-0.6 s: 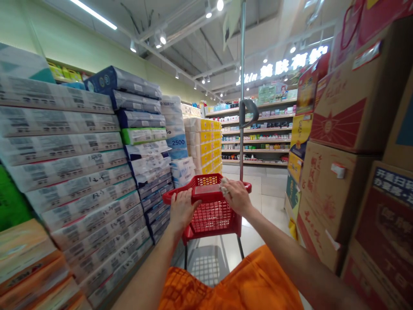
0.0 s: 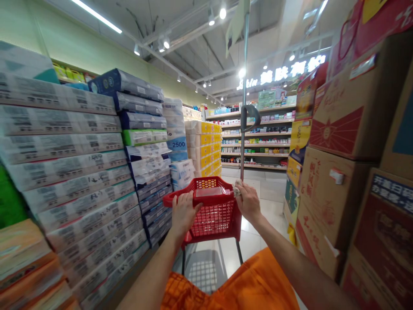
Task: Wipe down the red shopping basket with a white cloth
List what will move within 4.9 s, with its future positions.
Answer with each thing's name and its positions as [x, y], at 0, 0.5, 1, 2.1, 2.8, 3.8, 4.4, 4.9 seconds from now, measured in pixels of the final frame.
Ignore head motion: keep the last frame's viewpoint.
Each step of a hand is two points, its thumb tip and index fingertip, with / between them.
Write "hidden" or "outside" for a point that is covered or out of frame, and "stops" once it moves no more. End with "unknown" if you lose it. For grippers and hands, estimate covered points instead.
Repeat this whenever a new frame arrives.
white cloth: [237, 191] [235, 188] [236, 190] [206, 194] [244, 186] [228, 189] [208, 193] [234, 187]
left hand: [200, 202]/[194, 192] [191, 202]/[185, 194] [193, 202]/[187, 194] [195, 202]/[189, 194] [192, 202]/[188, 194] [200, 203]/[193, 200] [195, 202]/[192, 198] [211, 211]/[207, 197]
right hand: [233, 193]/[229, 186] [233, 191]/[229, 185] [234, 190]/[230, 184] [212, 201]/[206, 195] [242, 186]/[238, 183] [228, 190]/[223, 186] [212, 200]/[206, 193] [237, 189]/[230, 185]

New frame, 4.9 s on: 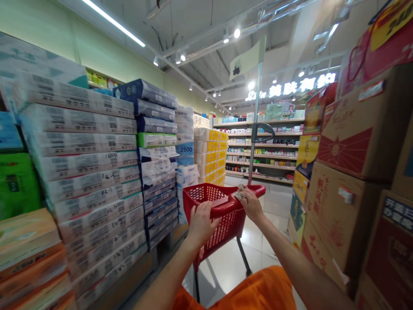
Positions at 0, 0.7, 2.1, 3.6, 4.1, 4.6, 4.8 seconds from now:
red shopping basket cart: [214, 217] [210, 219] [198, 223] [193, 220] stops
white cloth: [239, 195] [254, 201] [250, 189] [247, 186] [241, 193] [236, 193] [224, 232]
left hand: [216, 218]/[213, 204] [217, 228]/[217, 208] [194, 236]/[196, 215] [217, 215]/[219, 215] [209, 239]/[209, 226] [204, 245]/[206, 229] [204, 245]/[206, 229]
right hand: [243, 198]/[236, 193] [254, 203]/[248, 200] [251, 193]/[245, 186] [249, 199]/[242, 189] [246, 208]/[237, 197] [243, 209]/[233, 199] [234, 235]/[221, 229]

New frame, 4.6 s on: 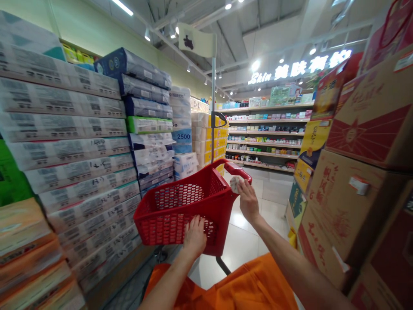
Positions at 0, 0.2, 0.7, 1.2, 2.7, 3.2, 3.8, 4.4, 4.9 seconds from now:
red shopping basket cart: [189, 214] [189, 214] [188, 214] [188, 213] [200, 218] stops
white cloth: [236, 183] [222, 222] [223, 225] [214, 191] [243, 187] [218, 192] [217, 200] [187, 212] [169, 213]
left hand: [201, 235]/[203, 219] [201, 236]/[203, 219] [204, 237]/[207, 219] [189, 220]/[189, 204] [188, 234]/[189, 211] [195, 217]/[193, 203] [210, 208]/[213, 197] [175, 220]/[182, 210] [162, 222]/[171, 212]
right hand: [242, 199]/[233, 189] [232, 225]/[220, 220] [235, 224]/[222, 215] [220, 194]/[213, 192] [239, 189]/[239, 192] [222, 195]/[216, 190] [226, 195]/[226, 195] [227, 202]/[226, 201] [228, 203]/[226, 202]

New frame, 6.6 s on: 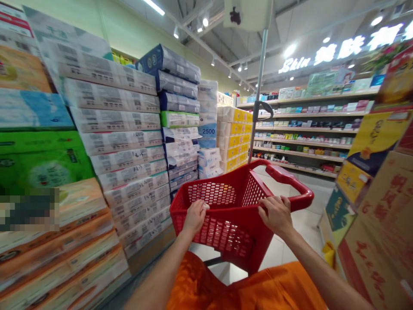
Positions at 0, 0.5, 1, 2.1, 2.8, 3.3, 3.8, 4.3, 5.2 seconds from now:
red shopping basket cart: [230, 218] [234, 217] [233, 218] [230, 219] [225, 218] [223, 214] [221, 213] [225, 217] [225, 210]
white cloth: [205, 208] [196, 209] [187, 211] [182, 212] [227, 208] [243, 202] [244, 203] [204, 206] [215, 208]
right hand: [261, 205]/[260, 203] [260, 207]/[262, 204] [263, 206]/[264, 205] [260, 205]/[260, 205] [255, 203]/[255, 203] [254, 201]/[254, 199] [258, 209]/[255, 195] [260, 207]/[255, 195] [213, 212]/[213, 204]

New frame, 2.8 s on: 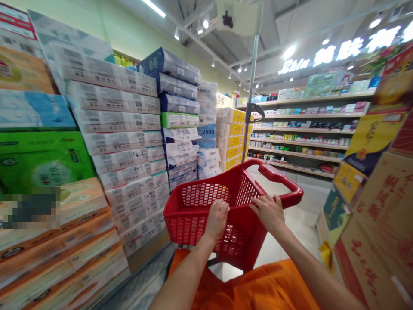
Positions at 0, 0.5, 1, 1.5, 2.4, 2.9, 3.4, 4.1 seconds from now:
red shopping basket cart: [223, 217] [220, 213] [219, 212] [223, 215] [223, 210] [225, 210] [232, 212] [237, 211]
white cloth: [225, 207] [240, 201] [241, 202] [203, 205] [213, 207] [272, 188] [265, 192] [206, 206]
left hand: [224, 210]/[226, 206] [239, 204]/[241, 200] [239, 206]/[242, 201] [206, 209]/[209, 203] [202, 221]/[201, 205] [203, 224]/[203, 206] [206, 224]/[206, 204] [189, 228]/[187, 208]
right hand: [252, 202]/[252, 202] [251, 201]/[251, 199] [255, 208]/[252, 195] [257, 206]/[252, 195] [211, 211]/[211, 204] [272, 196]/[266, 190] [268, 200]/[262, 192] [212, 214]/[205, 205]

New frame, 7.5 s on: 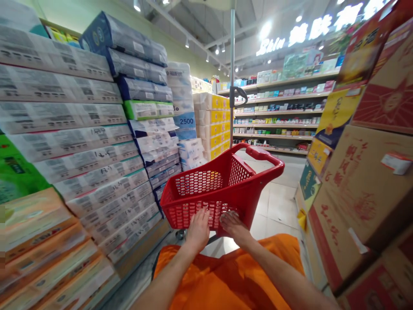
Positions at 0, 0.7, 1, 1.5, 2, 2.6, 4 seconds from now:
white cloth: [227, 219] [252, 176] [247, 200] [239, 178] [237, 178] [246, 171] [213, 186]
left hand: [205, 225]/[209, 210] [222, 218]/[227, 203] [224, 218]/[229, 202] [205, 208]/[203, 193] [201, 213]/[201, 194] [201, 214]/[202, 195] [213, 198]/[213, 184]
right hand: [225, 223]/[217, 218] [254, 190]/[245, 184] [254, 204]/[245, 198] [246, 184]/[238, 180] [242, 182]/[234, 179] [242, 178]/[237, 172] [216, 194]/[213, 176]

